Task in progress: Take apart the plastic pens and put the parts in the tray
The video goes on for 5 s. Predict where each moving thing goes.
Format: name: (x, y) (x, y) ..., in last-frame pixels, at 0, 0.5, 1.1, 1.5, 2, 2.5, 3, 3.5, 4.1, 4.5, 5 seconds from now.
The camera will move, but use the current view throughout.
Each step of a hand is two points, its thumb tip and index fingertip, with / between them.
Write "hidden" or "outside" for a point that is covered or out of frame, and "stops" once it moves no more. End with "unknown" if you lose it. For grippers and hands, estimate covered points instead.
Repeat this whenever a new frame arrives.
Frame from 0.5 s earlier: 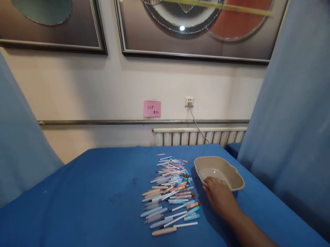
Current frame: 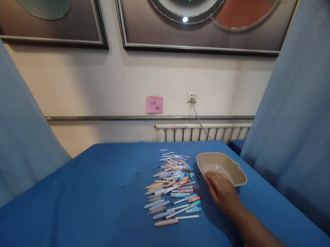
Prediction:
peach pen barrel: (167, 222) (167, 222) (167, 222) (167, 222) (167, 222) (167, 222) (176, 217) (174, 218) (173, 209) (168, 196) (168, 200)
white pen refill: (187, 217) (187, 217) (187, 217) (187, 217) (187, 217) (187, 217) (186, 215) (186, 216) (184, 204) (184, 196) (185, 198)
right hand: (210, 182)/(203, 176) (222, 151)/(214, 157) (228, 137)/(215, 153) (224, 137)/(213, 153) (220, 138)/(210, 154) (189, 195)/(190, 202) (194, 213)/(193, 217) (194, 216)/(195, 219) (195, 209)/(193, 212) (194, 201)/(194, 204) (195, 201)/(194, 206)

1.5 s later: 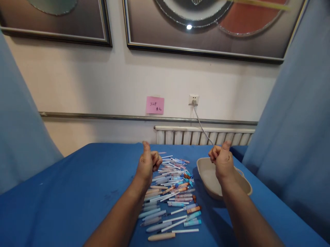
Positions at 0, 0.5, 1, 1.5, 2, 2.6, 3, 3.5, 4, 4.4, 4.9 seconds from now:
peach pen barrel: (161, 237) (161, 237) (161, 237) (174, 232) (171, 233) (170, 222) (165, 207) (165, 211) (163, 210) (163, 214) (177, 230)
white pen refill: (185, 231) (185, 231) (185, 231) (184, 230) (184, 231) (183, 216) (183, 207) (184, 209) (184, 210) (180, 213) (185, 224)
left hand: (146, 142)/(153, 165) (149, 142)/(156, 165) (168, 198)/(165, 200) (170, 235)/(172, 237) (167, 243)/(169, 243) (167, 226)/(166, 229) (165, 212)/(162, 216) (164, 213)/(164, 218) (163, 212)/(163, 217) (164, 217)/(165, 220) (179, 231)/(182, 238)
right hand: (230, 142)/(216, 159) (225, 142)/(214, 160) (189, 206)/(190, 215) (193, 227)/(192, 232) (193, 231)/(194, 234) (195, 223)/(192, 226) (194, 213)/(194, 216) (195, 212)/(194, 219) (195, 212)/(194, 220) (194, 215)/(190, 220) (186, 222)/(180, 221)

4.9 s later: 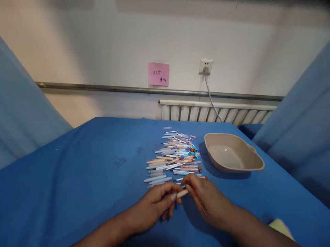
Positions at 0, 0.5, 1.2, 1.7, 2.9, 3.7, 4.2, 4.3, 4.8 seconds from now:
peach pen barrel: (179, 195) (173, 187) (172, 183) (174, 191) (163, 171) (170, 179) (174, 186) stops
white pen refill: (187, 191) (181, 179) (179, 176) (183, 185) (168, 164) (176, 172) (180, 182) (180, 184) (179, 185)
turquoise pen cap: (194, 189) (194, 189) (203, 171) (195, 177) (201, 199) stops
left hand: (181, 195)/(183, 200) (180, 187)/(178, 192) (177, 184)/(176, 187) (180, 193)/(179, 194) (167, 171)/(168, 175) (173, 179)/(173, 183) (177, 188)/(180, 190) stops
right hand: (188, 188)/(182, 187) (200, 175)/(200, 180) (207, 178)/(208, 180) (197, 173)/(198, 178) (203, 198)/(202, 198) (203, 172)/(204, 176) (201, 159)/(197, 158) (201, 158)/(197, 156) (203, 155)/(199, 154)

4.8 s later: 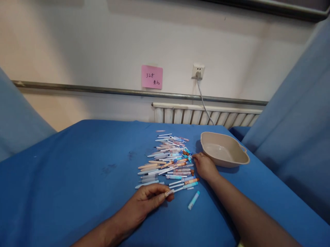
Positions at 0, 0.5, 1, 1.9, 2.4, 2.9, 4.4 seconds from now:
tiny pen end piece: hidden hidden (193, 156) (178, 183) (177, 184) hidden hidden
left hand: (169, 197)/(172, 196) (170, 194)/(173, 196) (169, 194)/(172, 196) (171, 196)/(173, 197) (170, 196)/(175, 192) (171, 196)/(172, 203) (169, 196)/(172, 201)
right hand: (196, 159)/(193, 158) (195, 159)/(192, 158) (195, 158)/(191, 158) (178, 183)/(178, 183) (177, 184)/(176, 186) (177, 191)/(172, 195) (172, 194)/(174, 195)

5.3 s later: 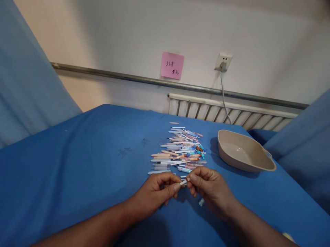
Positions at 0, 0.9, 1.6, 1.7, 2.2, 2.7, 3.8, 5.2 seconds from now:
peach pen barrel: (179, 185) (178, 185) (178, 185) (176, 182) (163, 195) (162, 197) (174, 187) (176, 184)
white pen refill: (184, 183) (183, 183) (183, 183) (182, 179) (178, 177) (181, 180) (179, 188) (181, 184)
tiny pen end piece: (188, 179) hidden hidden hidden (185, 177) (189, 177) (189, 186) hidden
left hand: (183, 187)/(181, 191) (183, 186)/(183, 191) (182, 186)/(182, 192) (181, 182)/(181, 188) (179, 178)/(178, 184) (180, 181)/(180, 187) (178, 188)/(181, 192) (171, 187)/(182, 183)
right hand: (189, 177)/(189, 182) (186, 178)/(188, 185) (186, 179)/(188, 185) (187, 177)/(189, 182) (187, 178)/(187, 177) (190, 174)/(191, 177) (191, 183)/(189, 188) (191, 191)/(184, 192)

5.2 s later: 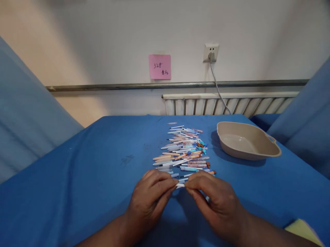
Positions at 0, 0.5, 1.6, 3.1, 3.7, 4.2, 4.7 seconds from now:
white pen refill: (180, 185) (181, 186) (180, 184) (179, 180) (173, 186) (176, 186) (179, 185)
left hand: (172, 190)/(181, 184) (176, 190)/(182, 188) (180, 185)/(181, 190) (179, 183)/(180, 184) (172, 187)/(173, 189) (175, 186)/(177, 188) (177, 186)/(180, 187)
right hand: (192, 191)/(184, 193) (193, 192)/(185, 198) (186, 183)/(185, 188) (210, 149)/(207, 150) (206, 149)/(202, 149) (186, 178)/(185, 179) (184, 184)/(182, 191)

